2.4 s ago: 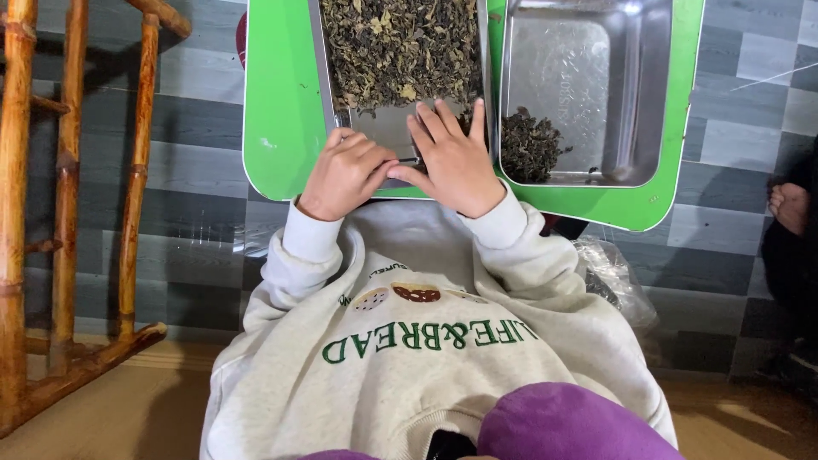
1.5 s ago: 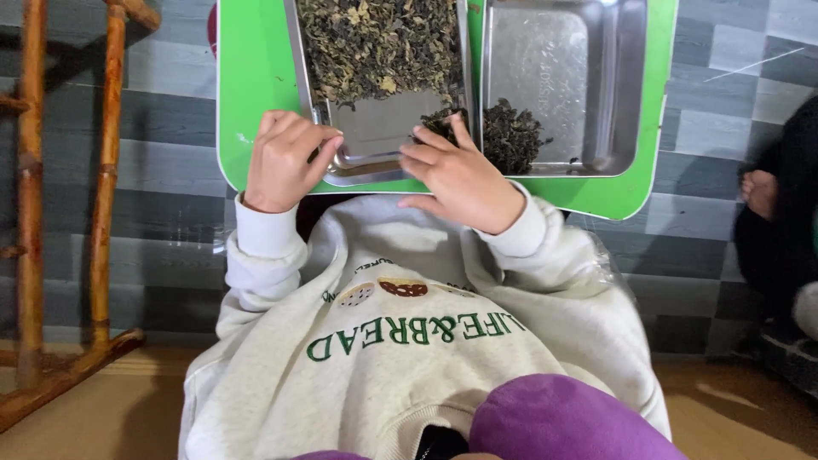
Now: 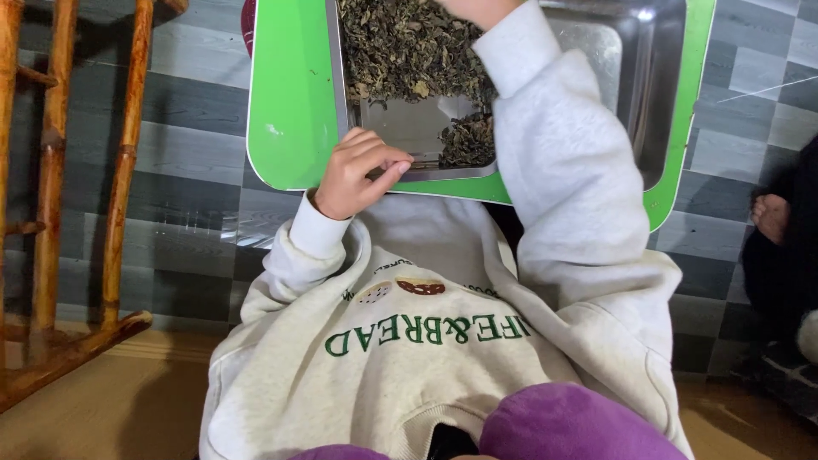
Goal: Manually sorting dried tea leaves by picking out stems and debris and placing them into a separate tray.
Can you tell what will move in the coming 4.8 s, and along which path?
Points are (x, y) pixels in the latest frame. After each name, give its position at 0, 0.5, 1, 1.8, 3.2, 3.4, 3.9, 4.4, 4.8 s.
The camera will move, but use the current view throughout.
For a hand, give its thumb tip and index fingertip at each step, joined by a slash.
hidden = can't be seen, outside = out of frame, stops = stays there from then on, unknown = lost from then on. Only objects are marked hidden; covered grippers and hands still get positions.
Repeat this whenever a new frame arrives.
pinch of dried tea leaves: hidden hidden (420, 27) (398, 142) (397, 150) (396, 151) (395, 154) (399, 160) (399, 160)
dark tea leaf bits: hidden hidden hidden hidden hidden hidden hidden (476, 93) (481, 119)
left hand: (407, 162)/(409, 162) (404, 160)/(408, 158) (393, 158)/(394, 154) (374, 144)/(369, 130) (380, 127)/(372, 126) (380, 128)/(375, 133) (381, 132)/(383, 131) (388, 138)/(390, 119) (387, 129)/(381, 130)

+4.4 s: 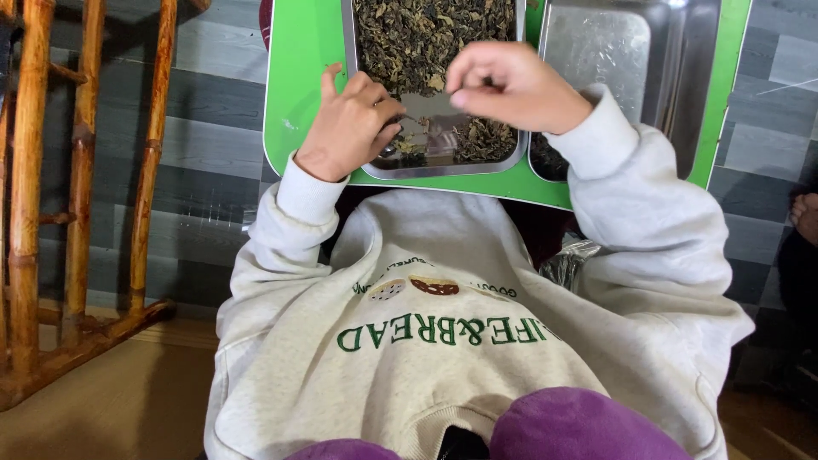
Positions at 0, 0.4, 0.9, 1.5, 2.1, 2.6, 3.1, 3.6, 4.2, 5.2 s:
pinch of dried tea leaves: (406, 151) (406, 151) (406, 151) (406, 151) (406, 151) (401, 139) (409, 131) stops
dark tea leaf bits: (487, 82) (491, 109) (496, 143) (477, 190) hidden hidden hidden hidden hidden hidden
left hand: (398, 130)/(401, 110) (397, 121)/(392, 122) (388, 120)/(382, 122) (464, 194)/(461, 188) (397, 167)/(387, 152) (382, 134)/(378, 140) (381, 114)/(379, 114) (371, 118)/(365, 126) (389, 127)/(391, 120) (341, 110)/(335, 82)
right hand: (456, 94)/(454, 97) (530, 92)/(518, 111) (530, 114)/(500, 105) (484, 152)/(466, 152) (594, 113)/(562, 117) (412, 155)/(416, 161) (455, 128)/(453, 125) (513, 111)/(508, 108) (471, 121)/(459, 116) (514, 149)/(555, 92)

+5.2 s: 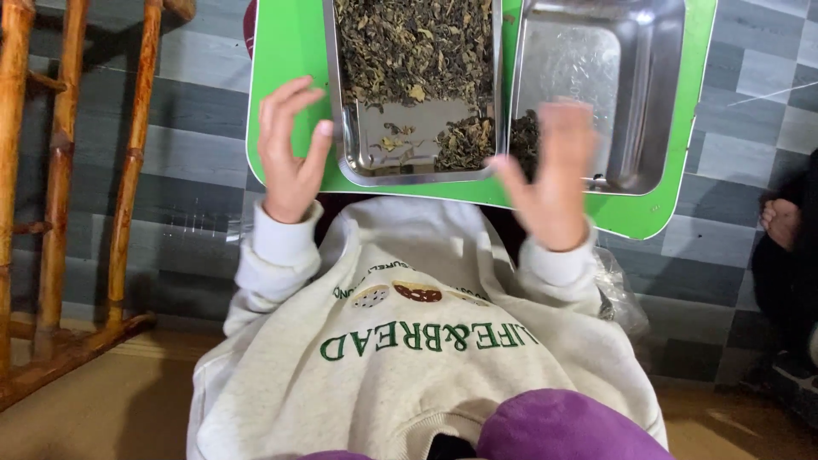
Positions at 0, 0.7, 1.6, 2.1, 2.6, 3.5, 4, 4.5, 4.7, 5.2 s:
clump of dried tea leaves: hidden hidden hidden hidden hidden hidden hidden outside (396, 46) (394, 147)
left hand: (326, 119)/(321, 92) (356, 119)/(333, 84) (359, 117)/(340, 87) (377, 67)/(377, 35) outside outside unknown
right hand: (494, 157)/(533, 103) (357, 223)/(349, 149) (369, 210)/(389, 169) (399, 198)/(415, 156) (391, 215)/(391, 176) (409, 225)/(408, 207) (423, 232)/(418, 216) (433, 219)/(423, 211) (436, 216)/(427, 209) (424, 165)/(425, 156)

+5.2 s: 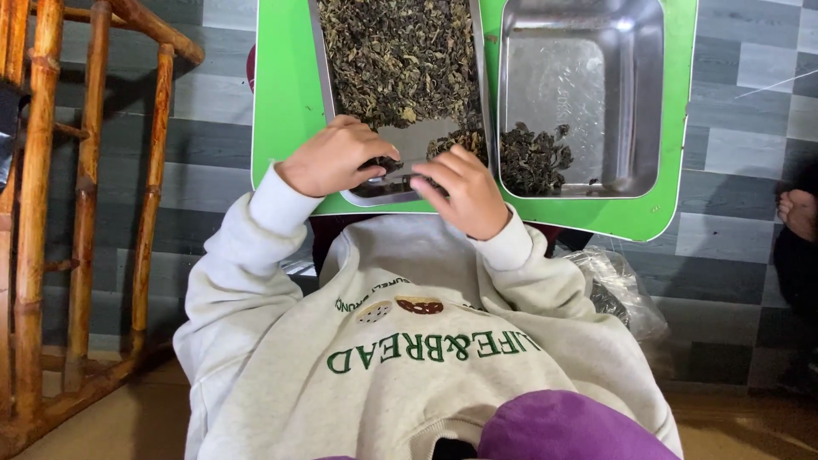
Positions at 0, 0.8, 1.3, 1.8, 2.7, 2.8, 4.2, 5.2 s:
dark tea leaf bits: hidden hidden (451, 162) (434, 177) hidden hidden hidden hidden
left hand: (383, 174)/(392, 159) (364, 167)/(367, 152) (370, 157)/(370, 148) (387, 154)/(395, 153) (365, 165)/(365, 155) (364, 165)/(366, 153) (420, 169)/(426, 161) (361, 162)/(367, 151)
right hand: (415, 179)/(415, 170) (416, 148)/(409, 136) (464, 136)/(430, 127) (458, 155)/(435, 146) (418, 168)/(426, 166) (401, 177)/(417, 177) (433, 141)/(416, 142) (400, 173)/(397, 163)

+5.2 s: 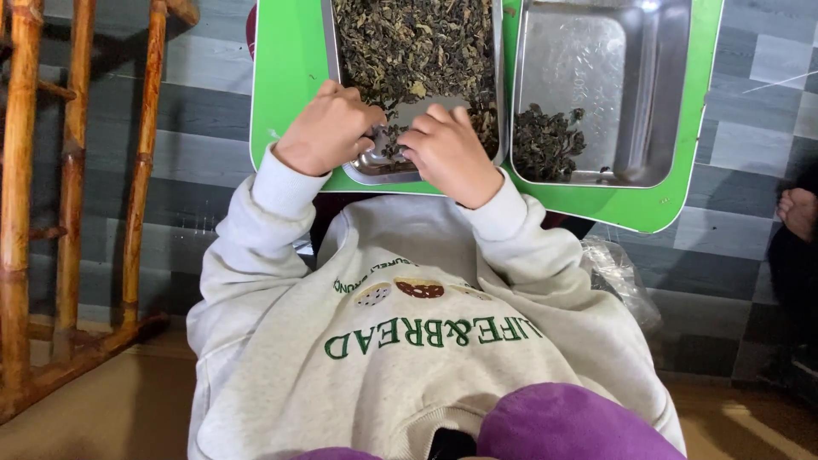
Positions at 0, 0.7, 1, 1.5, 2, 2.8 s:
left hand: (366, 140)/(373, 129) (387, 126)/(392, 115) (347, 98)/(362, 76) (349, 109)/(358, 90) (397, 182)/(411, 172) (444, 192)/(444, 173)
right hand: (407, 155)/(404, 144) (439, 135)/(432, 123) (396, 157)/(394, 150) (389, 156)/(398, 154) (420, 166)/(414, 175) (468, 150)/(465, 172)

